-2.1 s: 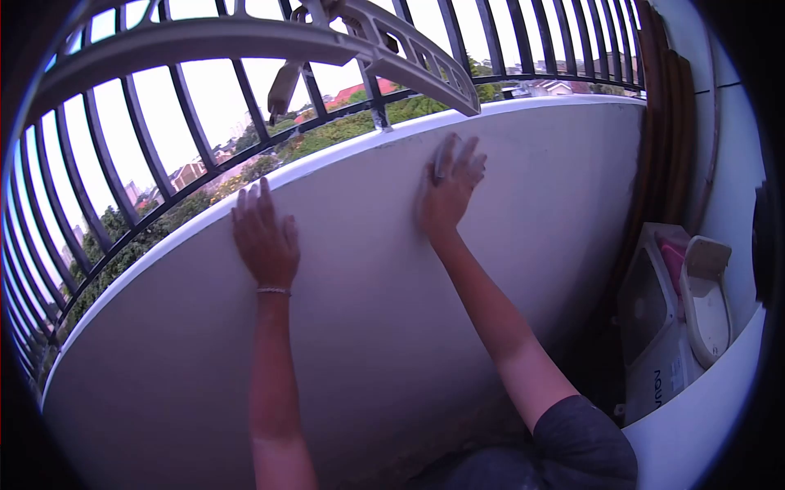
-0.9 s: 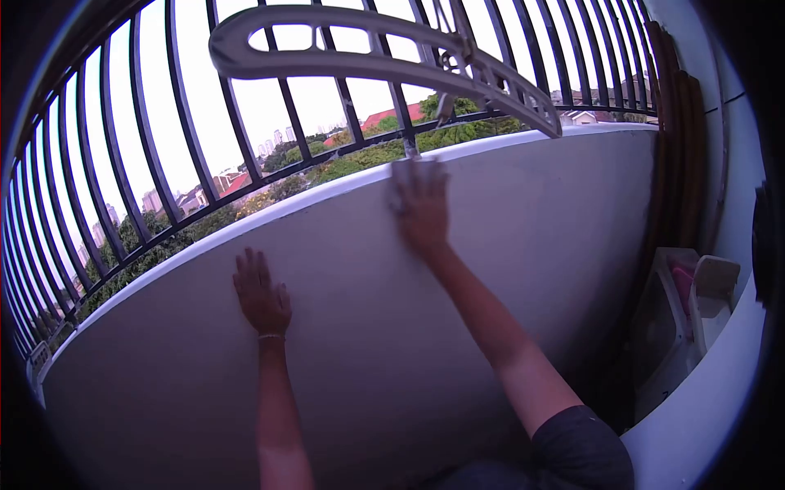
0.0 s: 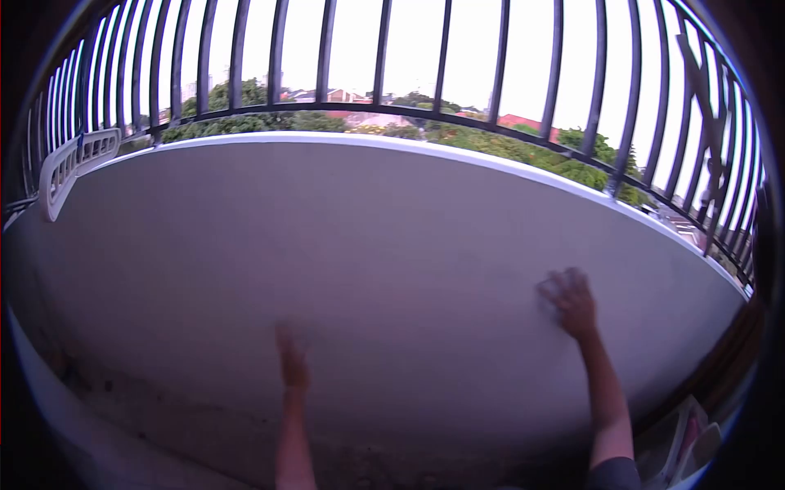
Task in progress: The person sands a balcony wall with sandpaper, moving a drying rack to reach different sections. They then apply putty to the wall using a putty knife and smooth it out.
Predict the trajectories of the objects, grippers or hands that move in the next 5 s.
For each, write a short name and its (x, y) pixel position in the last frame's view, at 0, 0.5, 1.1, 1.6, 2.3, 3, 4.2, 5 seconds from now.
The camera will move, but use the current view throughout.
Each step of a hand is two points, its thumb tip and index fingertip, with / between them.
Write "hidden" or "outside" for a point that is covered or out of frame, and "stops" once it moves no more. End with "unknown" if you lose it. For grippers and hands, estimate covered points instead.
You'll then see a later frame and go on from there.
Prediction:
folded grey sandpaper: (554, 298) (397, 289) (318, 311) (388, 257) (370, 322) (472, 298) (388, 311) (329, 237)
left hand: (305, 347)/(286, 327) (304, 401)/(299, 396) (292, 429)/(286, 421) (263, 441)/(257, 438) (318, 425)/(318, 423) (291, 468)/(289, 461) (246, 220)/(243, 192) (243, 233)/(238, 206)
right hand: (554, 302)/(541, 283) (400, 305)/(365, 290) (326, 328)/(293, 302) (372, 268)/(368, 242) (376, 329)/(356, 308) (454, 303)/(480, 280) (383, 304)/(411, 302) (312, 237)/(330, 216)

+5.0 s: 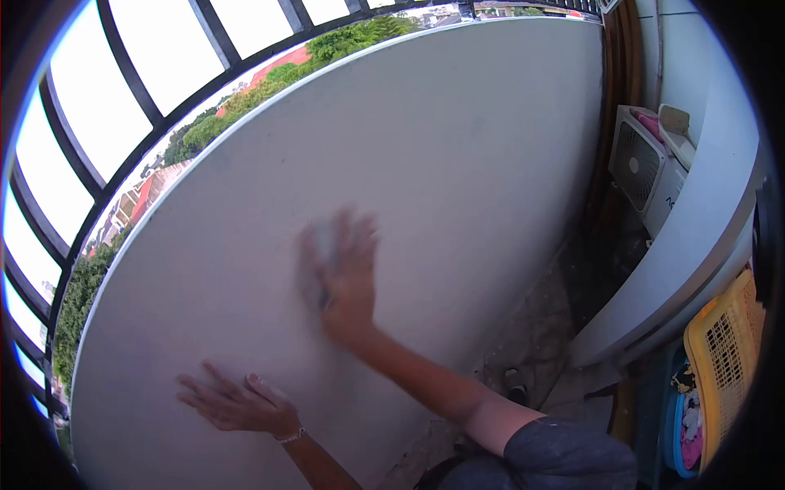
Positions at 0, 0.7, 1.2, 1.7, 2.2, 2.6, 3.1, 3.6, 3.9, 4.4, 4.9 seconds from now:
folded grey sandpaper: (326, 255) (359, 336) (389, 279) (407, 260) (369, 319) (401, 276) (431, 212) (445, 202) (435, 215) (426, 268) (418, 285)
left hand: (244, 377)/(199, 361) (255, 381)/(209, 371) (274, 384)/(230, 379) (274, 387)/(234, 380) (275, 388)/(233, 382) (277, 386)/(237, 381) (280, 390)/(243, 387) (282, 393)/(246, 388) (284, 391)/(246, 388) (289, 397)/(253, 392) (315, 405)/(282, 405)
right hand: (305, 279)/(304, 233) (351, 343)/(337, 327) (374, 299)/(385, 256) (395, 267)/(407, 228) (368, 320)/(354, 300) (390, 275)/(414, 243) (422, 206)/(442, 182) (439, 196)/(458, 176) (425, 215)/(441, 183) (420, 261)/(417, 241) (425, 286)/(410, 281)

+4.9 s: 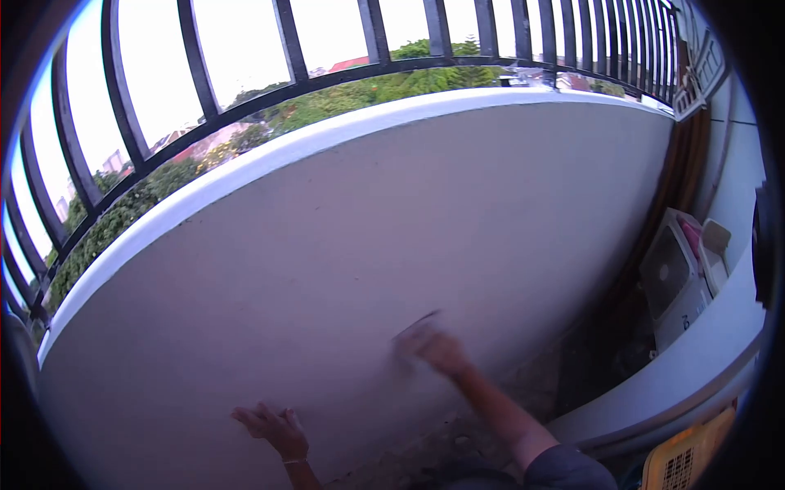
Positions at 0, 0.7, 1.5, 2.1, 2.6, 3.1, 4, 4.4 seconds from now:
folded grey sandpaper: (417, 339) (495, 245) (410, 366) (522, 305) (411, 398) (527, 394) (404, 326) (499, 271)
left hand: (284, 410)/(255, 401) (355, 412)/(312, 405) (369, 421)/(336, 402) (400, 479)/(401, 466) (341, 475)/(353, 457) outside/(264, 486) (276, 385)/(242, 364) (254, 402)/(224, 385)
right hand: (423, 342)/(412, 333) (474, 252)/(481, 232) (416, 375)/(397, 368) (518, 301)/(518, 291) (429, 404)/(399, 403) (497, 404)/(492, 384) (378, 330)/(407, 301) (484, 262)/(505, 254)

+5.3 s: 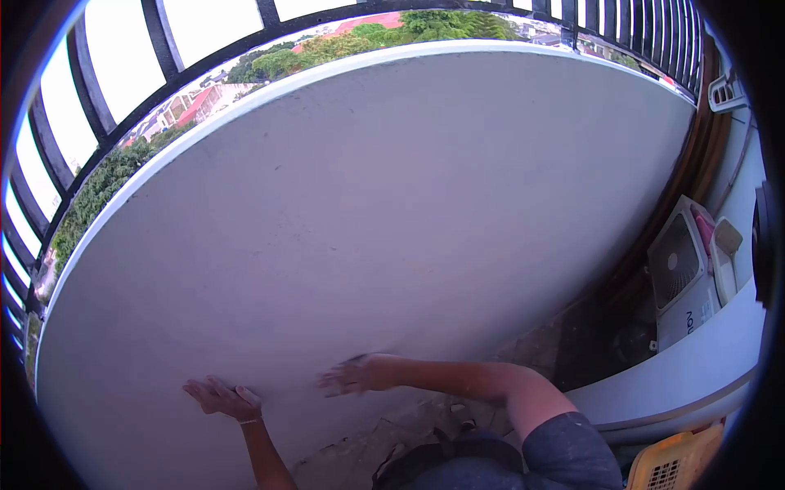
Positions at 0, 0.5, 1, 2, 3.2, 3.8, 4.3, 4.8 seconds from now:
folded grey sandpaper: (352, 370) (420, 364) (444, 369) (441, 284) (439, 283) (444, 283) (449, 285) (441, 278)
left hand: (234, 388)/(203, 374) (398, 407)/(390, 389) (428, 390)/(411, 357) (349, 352)/(293, 343) unknown
right hand: (351, 384)/(321, 386) (422, 381)/(417, 353) (434, 381)/(430, 352) (431, 304)/(438, 291) (439, 307)/(437, 286) (441, 307)/(437, 284) (441, 303)/(436, 277) (439, 302)/(433, 275)

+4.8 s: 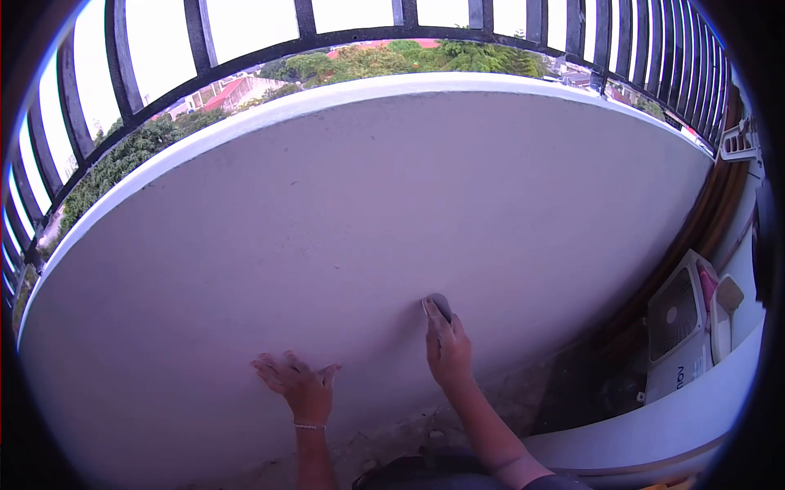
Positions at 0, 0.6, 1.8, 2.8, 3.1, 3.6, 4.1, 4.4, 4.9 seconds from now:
folded grey sandpaper: (438, 309) (436, 317) (437, 316) (435, 310) (454, 319) (470, 324) (482, 338) (417, 384) (437, 324)
right hand: (433, 332)/(430, 306) (436, 338)/(432, 309) (435, 336)/(430, 307) (434, 333)/(430, 305) (444, 335)/(439, 314) (444, 340)/(446, 320) (446, 345)/(449, 323) (431, 391)/(423, 372) (442, 341)/(438, 324)

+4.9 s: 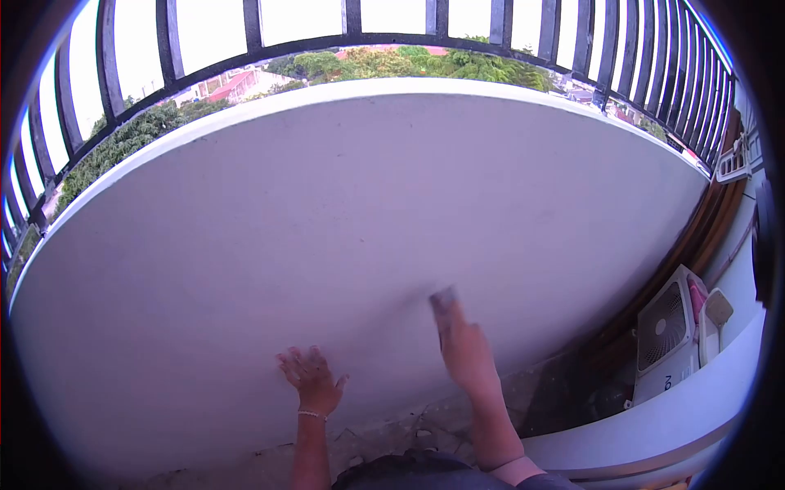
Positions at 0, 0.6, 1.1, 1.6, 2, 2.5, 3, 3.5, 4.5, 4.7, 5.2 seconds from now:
folded grey sandpaper: (444, 305) (421, 364) (424, 346) (423, 352) (433, 305) (432, 303) (434, 304) (440, 297) (418, 302) (453, 282) (480, 288)
left hand: (349, 377)/(306, 347) (344, 365)/(309, 342) stops
right hand: (448, 321)/(444, 306) (429, 338)/(427, 327) (433, 348)/(428, 329) (428, 363)/(425, 347) (433, 319)/(434, 294) (444, 312)/(437, 291) (450, 310)/(440, 288) (450, 306)/(438, 286) (435, 302)/(426, 283) (435, 299)/(430, 279) (470, 297)/(469, 286)

